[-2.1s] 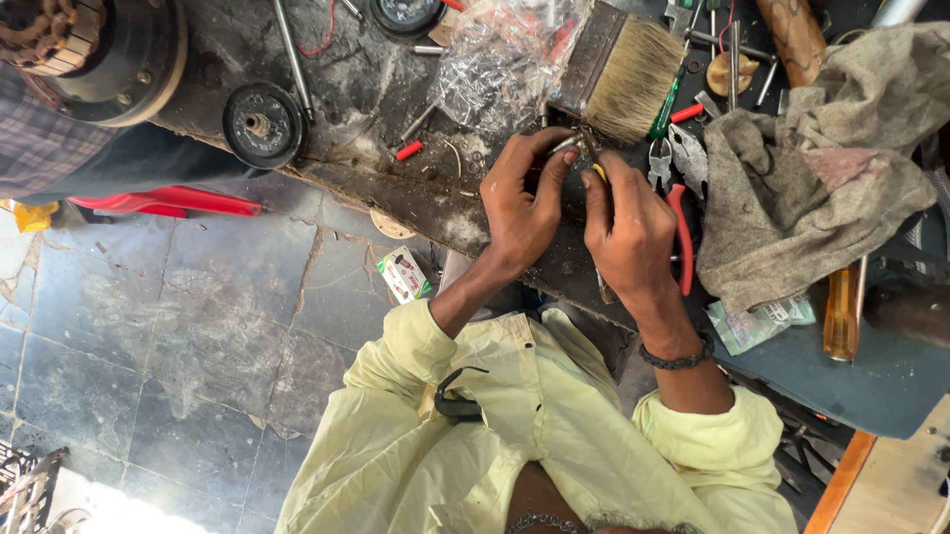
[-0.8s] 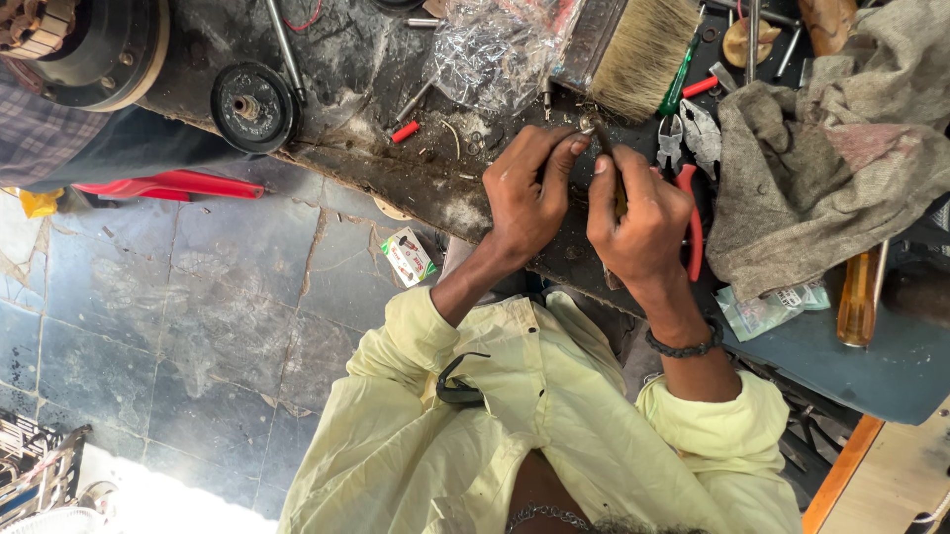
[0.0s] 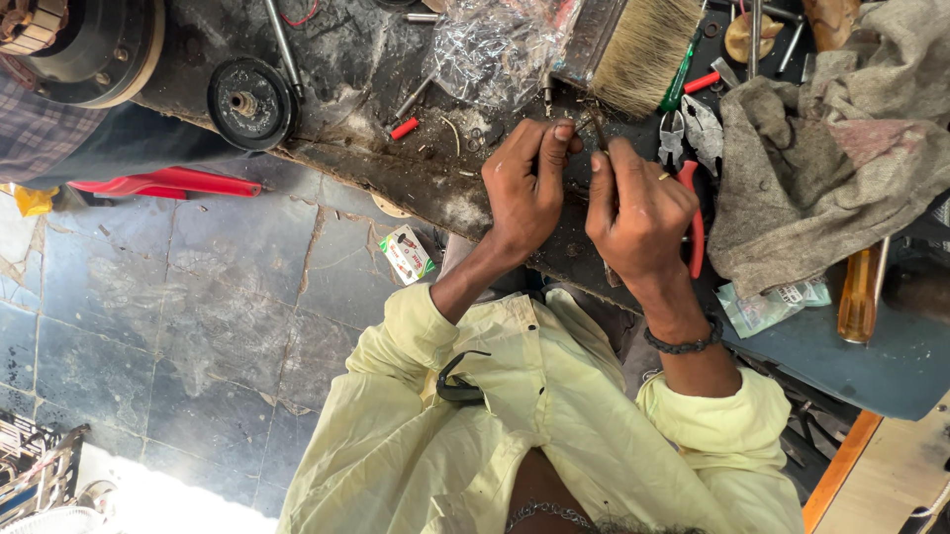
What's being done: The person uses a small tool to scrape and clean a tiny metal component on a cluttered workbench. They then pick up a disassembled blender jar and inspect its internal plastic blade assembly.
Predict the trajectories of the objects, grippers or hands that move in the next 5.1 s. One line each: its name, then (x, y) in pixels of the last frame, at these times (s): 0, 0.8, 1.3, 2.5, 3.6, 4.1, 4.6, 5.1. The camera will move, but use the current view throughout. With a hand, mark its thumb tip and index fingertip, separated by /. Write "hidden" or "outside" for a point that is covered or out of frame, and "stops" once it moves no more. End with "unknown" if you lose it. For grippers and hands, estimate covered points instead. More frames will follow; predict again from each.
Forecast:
small yellow utility knife: (606, 151) (636, 142) (614, 148) stops
left hand: (563, 127)/(569, 125) (559, 126)/(567, 114) (578, 138)/(581, 113) stops
right hand: (600, 153)/(612, 138) (626, 141)/(640, 131) (604, 148)/(616, 132) (605, 144)/(615, 134) stops

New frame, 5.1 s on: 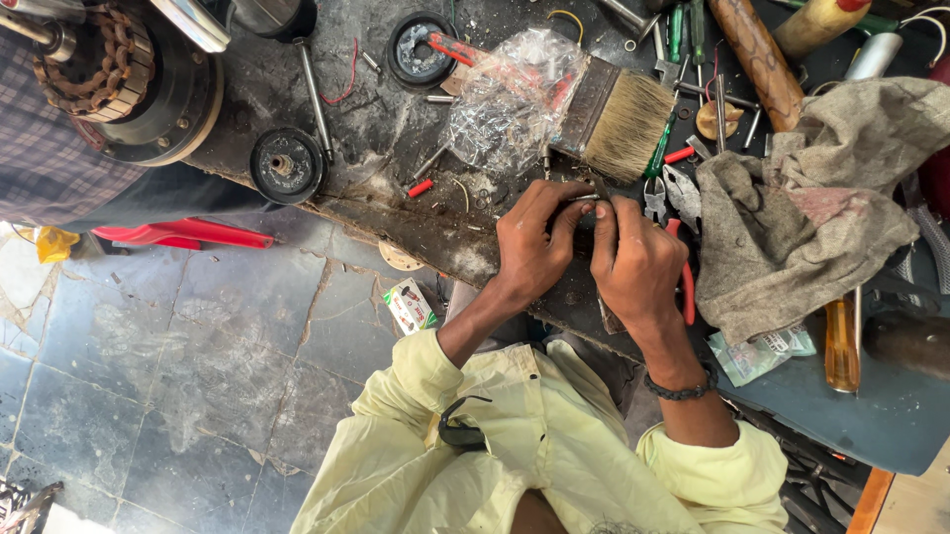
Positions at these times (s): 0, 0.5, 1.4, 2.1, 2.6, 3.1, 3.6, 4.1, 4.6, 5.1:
tiny metal pin: (585, 197) (573, 189) (560, 182) (580, 195) (585, 194) (582, 188) (587, 193) (585, 193) (586, 192) (593, 199)
left hand: (581, 201)/(585, 186) (571, 195)/(572, 178) (560, 188)/(564, 185) (576, 195)/(576, 190) (579, 197)/(577, 185) (577, 194)/(576, 181) (577, 200)/(582, 184) (580, 198)/(580, 182) (581, 198)/(577, 185) (582, 204)/(589, 186)

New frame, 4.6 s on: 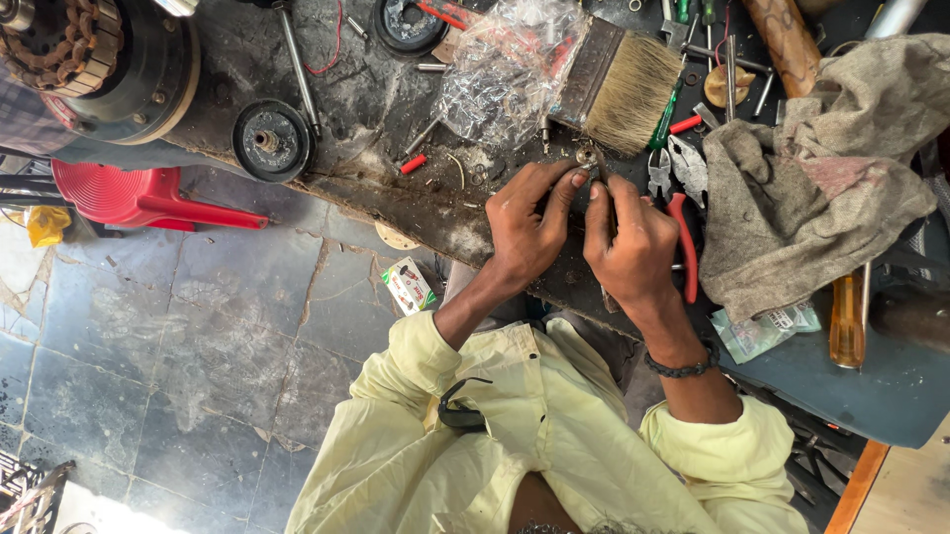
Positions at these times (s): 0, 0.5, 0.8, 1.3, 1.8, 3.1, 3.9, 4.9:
tiny metal pin: (582, 169) (589, 177) (585, 169) (586, 170) hidden (569, 185) (582, 198) (593, 184)
small yellow utility knife: (607, 181) (611, 181) (611, 182) (607, 183) hidden (639, 163) (610, 200) (618, 193)
left hand: (577, 176)/(573, 161) (577, 182)/(585, 163) (576, 178)/(578, 159) (579, 178)/(577, 161) (576, 189)/(573, 171) (570, 199)/(566, 172) (583, 202)/(578, 181) (590, 192)/(590, 189)
right hand: (595, 188)/(603, 179) (600, 186)/(609, 176) (598, 189)/(608, 178) (597, 191)/(606, 178) (611, 185)/(620, 176) (638, 188)/(650, 156) (605, 205)/(612, 179) (619, 201)/(623, 164)

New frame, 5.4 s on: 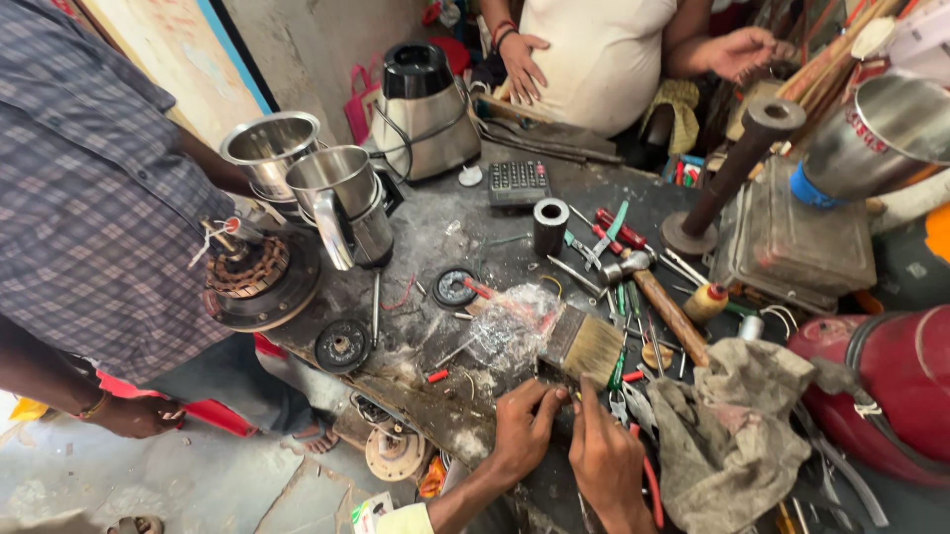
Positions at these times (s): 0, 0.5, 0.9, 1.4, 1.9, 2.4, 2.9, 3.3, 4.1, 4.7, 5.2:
tiny metal pin: (566, 390) (567, 390) (567, 387) (567, 384) (562, 383) (565, 387) (560, 379) (556, 377) (548, 371) (560, 381) (559, 379)
left hand: (559, 389)/(560, 390) (563, 391)/(564, 386) (565, 392)/(562, 381) (565, 390)/(561, 377) (560, 386)/(558, 374) (564, 391)/(562, 381) (556, 379)/(554, 372) (556, 379)/(553, 371) (547, 374)/(549, 368) (559, 383)/(558, 375) (558, 381)/(558, 375)
right hand: (577, 407)/(586, 377) (577, 404)/(584, 401) (575, 406)/(582, 397) (576, 406)/(582, 388) (574, 410)/(579, 393) (574, 408)/(580, 392) (573, 411)/(578, 403) (572, 411)/(579, 404) (568, 410)/(574, 401) (571, 404)/(578, 390) (571, 404)/(577, 390)

